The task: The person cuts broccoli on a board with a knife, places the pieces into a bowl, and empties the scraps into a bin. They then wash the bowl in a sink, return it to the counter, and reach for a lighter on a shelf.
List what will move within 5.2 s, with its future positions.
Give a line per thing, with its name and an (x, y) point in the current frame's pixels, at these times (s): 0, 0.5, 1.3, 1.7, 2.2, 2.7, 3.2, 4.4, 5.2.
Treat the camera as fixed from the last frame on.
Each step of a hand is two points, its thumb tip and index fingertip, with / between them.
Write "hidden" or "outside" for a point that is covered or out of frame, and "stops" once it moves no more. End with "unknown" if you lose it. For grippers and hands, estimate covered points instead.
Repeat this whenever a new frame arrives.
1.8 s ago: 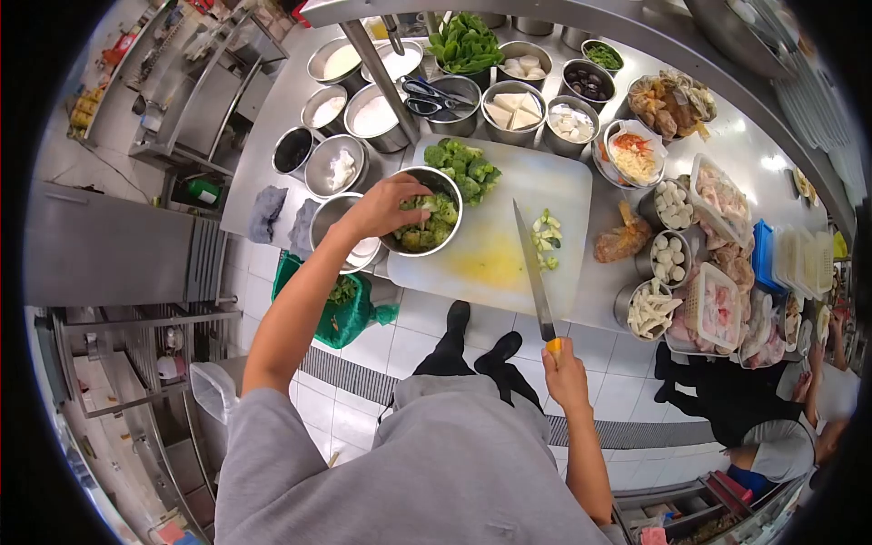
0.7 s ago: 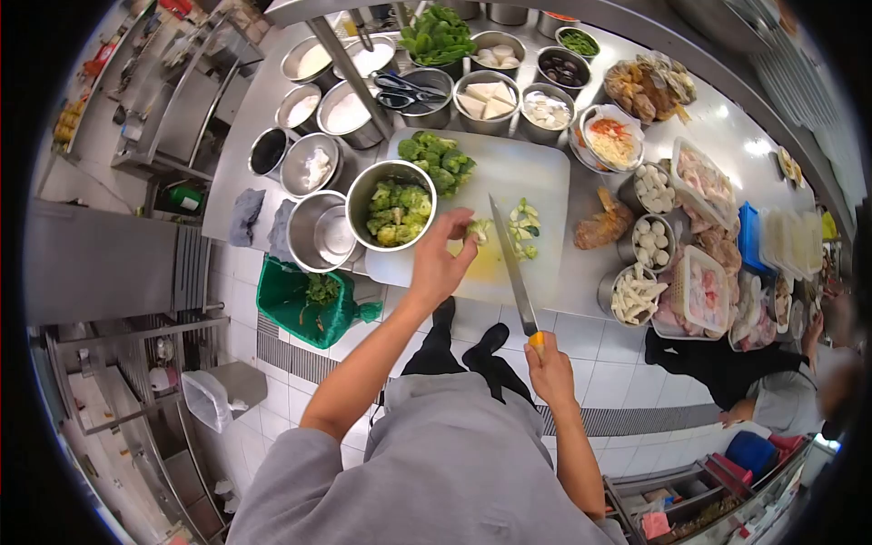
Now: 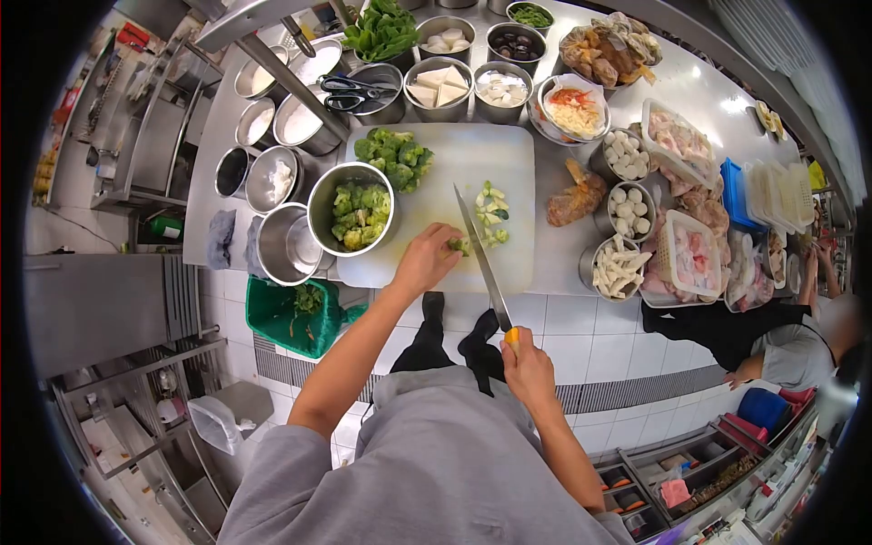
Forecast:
long knife with orange handle: (489, 272) (483, 268) (484, 269) (486, 270) (501, 272) (531, 239) (507, 242) (425, 375) (484, 260)
deep stainless steel bowl: (353, 210) (353, 210) (353, 210) (353, 210) (353, 210) (349, 210) (383, 348) (366, 359) (254, 370)
broccoli floret: (459, 245) (463, 246) (454, 209) (341, 145) (364, 137) (363, 148) (363, 148) hidden hidden
pile of broccoli trimmings: (490, 214) (490, 214) (490, 214) (490, 214) (484, 214) (485, 217) (477, 223) hidden (268, 359)
left hand: (457, 252)/(460, 236) (457, 250)/(457, 236) (427, 209)/(424, 200) (323, 152)/(320, 145) (361, 136)/(356, 122) (346, 237)/(333, 242) (373, 369)/(362, 370) (369, 376)/(358, 377) (263, 383)/(258, 387)
right hand: (505, 340)/(519, 331) (498, 334)/(512, 324) (505, 331)/(516, 322) (510, 334)/(520, 324) (524, 337)/(537, 316) (546, 305)/(558, 281) (538, 297)/(543, 272) (474, 380)/(471, 377) (491, 321)/(509, 295)

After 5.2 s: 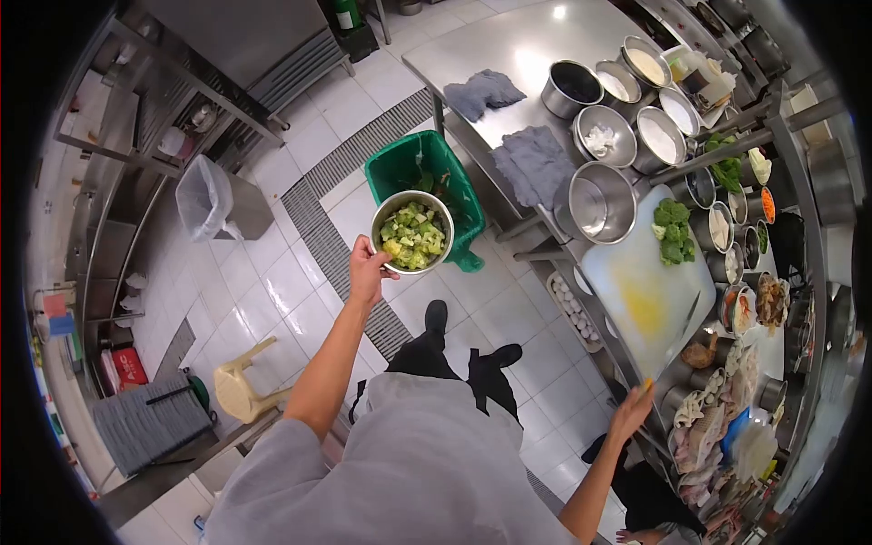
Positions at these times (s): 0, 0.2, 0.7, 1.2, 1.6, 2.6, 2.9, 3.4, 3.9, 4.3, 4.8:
long knife with orange handle: (672, 349) (671, 319) (661, 315) (661, 315) (661, 315) (661, 315) (661, 315) (661, 315) hidden hidden hidden
deep stainless steel bowl: (411, 232) (400, 229) (408, 215) (412, 208) (443, 195) (362, 168) (340, 160) (244, 139) (273, 52) outside outside
pile of broccoli trimmings: (414, 232) (404, 227) (408, 212) hidden hidden hidden hidden hidden hidden hidden hidden
left hand: (389, 248)/(376, 245) (376, 245)/(364, 241) (386, 238)/(371, 237) (354, 246)/(344, 240) (351, 274)/(346, 270) (322, 166)/(322, 163) (313, 172)/(311, 165) (224, 154)/(219, 154) (255, 61)/(252, 62) outside outside
right hand: (636, 384)/(654, 377) (642, 349)/(661, 342) (433, 263)/(425, 239) (440, 192)/(428, 205) (473, 193)/(456, 196) (369, 211)/(368, 195) (356, 197)/(357, 173) (359, 99)/(366, 100) (288, 16)/(297, 10) outside outside

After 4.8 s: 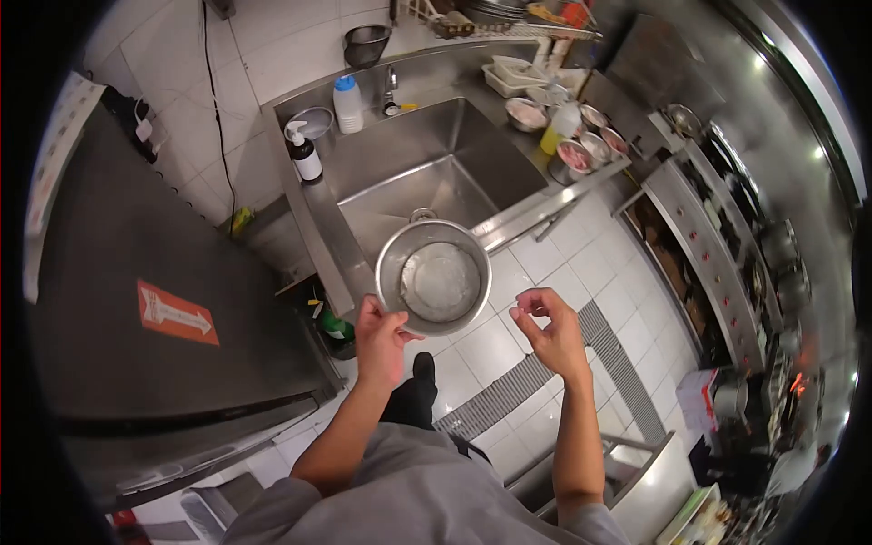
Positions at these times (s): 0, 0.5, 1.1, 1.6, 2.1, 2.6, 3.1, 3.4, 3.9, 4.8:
deep stainless steel bowl: (433, 277) (417, 182) (402, 150) (387, 169) (383, 162) (402, 168) (400, 163) (405, 156) (410, 156) (406, 165)
blue sponge: hidden (313, 132) (313, 132) (301, 145) (389, 176) (395, 172) (401, 168) (404, 166) hidden hidden
left hand: (400, 307)/(388, 302) (407, 205)/(396, 210) (389, 161)/(385, 162) (382, 181)/(377, 187) (373, 177)/(369, 177) (395, 159)/(388, 157) (395, 169)/(389, 169) (389, 160)/(388, 158) (395, 160)/(392, 161) (395, 163)/(389, 163)
right hand: (515, 309)/(523, 295) (441, 134)/(436, 134) (415, 114)/(411, 109) (301, 143)/(298, 146) (395, 175)/(383, 177) (412, 186)/(405, 182) (409, 182)/(406, 178) (411, 165)/(399, 161) (396, 180)/(395, 182) (420, 185)/(411, 178)

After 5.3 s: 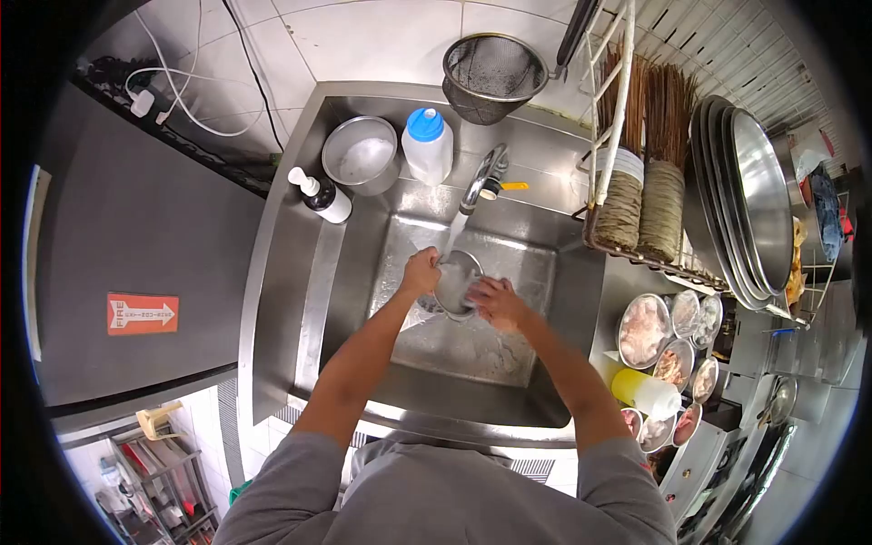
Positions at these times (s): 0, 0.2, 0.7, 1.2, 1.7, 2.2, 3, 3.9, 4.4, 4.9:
deep stainless steel bowl: (455, 285) (464, 287) (457, 276) (449, 288) (445, 276) (460, 261) (482, 238) (464, 243) (435, 245) (428, 268)
blue sponge: (471, 294) hidden hidden hidden (451, 262) (479, 276) (412, 265) (363, 159) stops
left hand: (433, 266)/(431, 263) (445, 270)/(442, 264) (435, 256)/(435, 250) (440, 249)/(440, 249) (445, 239)/(443, 251) (464, 268)/(465, 260) (471, 260)/(472, 242) (466, 251)/(463, 238) (446, 269)/(448, 262) (403, 252)/(407, 252)
right hand: (477, 308)/(472, 298) (470, 278)/(460, 268) (433, 258)/(435, 255) (436, 291)/(436, 267) (451, 263)/(450, 249) (471, 280)/(490, 271) (399, 265)/(402, 238) (459, 237)/(452, 228) (437, 238)/(434, 227) (426, 220)/(427, 219)

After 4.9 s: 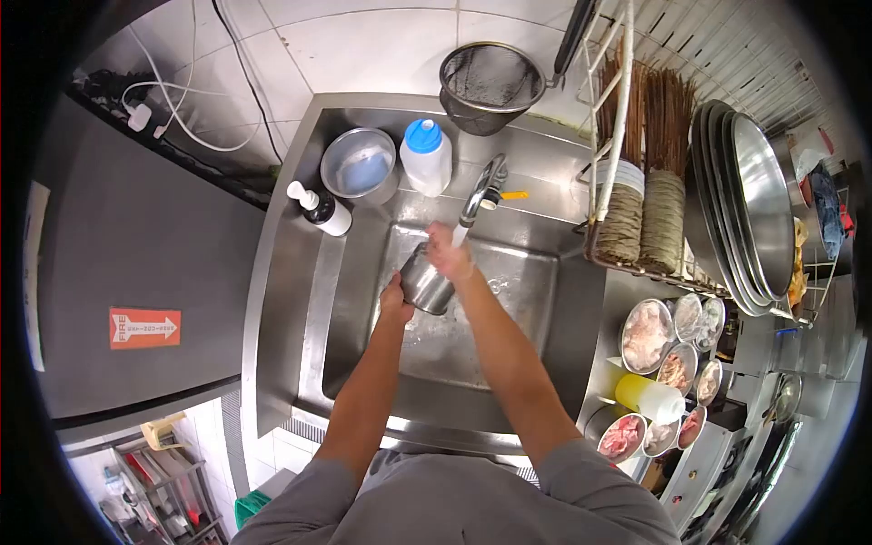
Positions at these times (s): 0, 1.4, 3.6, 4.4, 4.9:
deep stainless steel bowl: (429, 279) (449, 273) (400, 356) (248, 474) (216, 535)
left hand: (404, 263)/(408, 262) (457, 276)/(459, 267) (366, 364)/(363, 358) (246, 489)/(243, 481) outside
right hand: (426, 231)/(427, 230) (428, 227)/(429, 227) (466, 311)/(467, 279) (303, 444)/(285, 436) (247, 514)/(238, 511)

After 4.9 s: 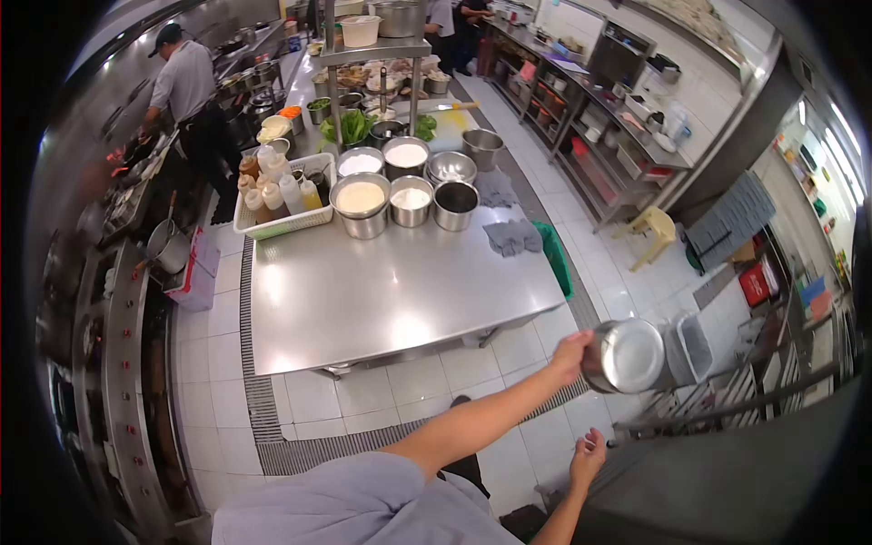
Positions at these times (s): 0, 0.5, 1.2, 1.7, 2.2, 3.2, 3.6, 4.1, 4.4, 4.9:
deep stainless steel bowl: (623, 356) (538, 260) (486, 273) (486, 273) hidden hidden hidden hidden hidden hidden
left hand: (590, 329)/(596, 331) (502, 239)/(508, 240) (466, 277)/(446, 267) (387, 360)/(379, 364) (368, 504)/(322, 506) outside unknown
right hand: (581, 439)/(594, 426) (568, 282)/(571, 271) (521, 244)/(522, 221) (498, 199)/(496, 183) (345, 426)/(306, 438) outside unknown

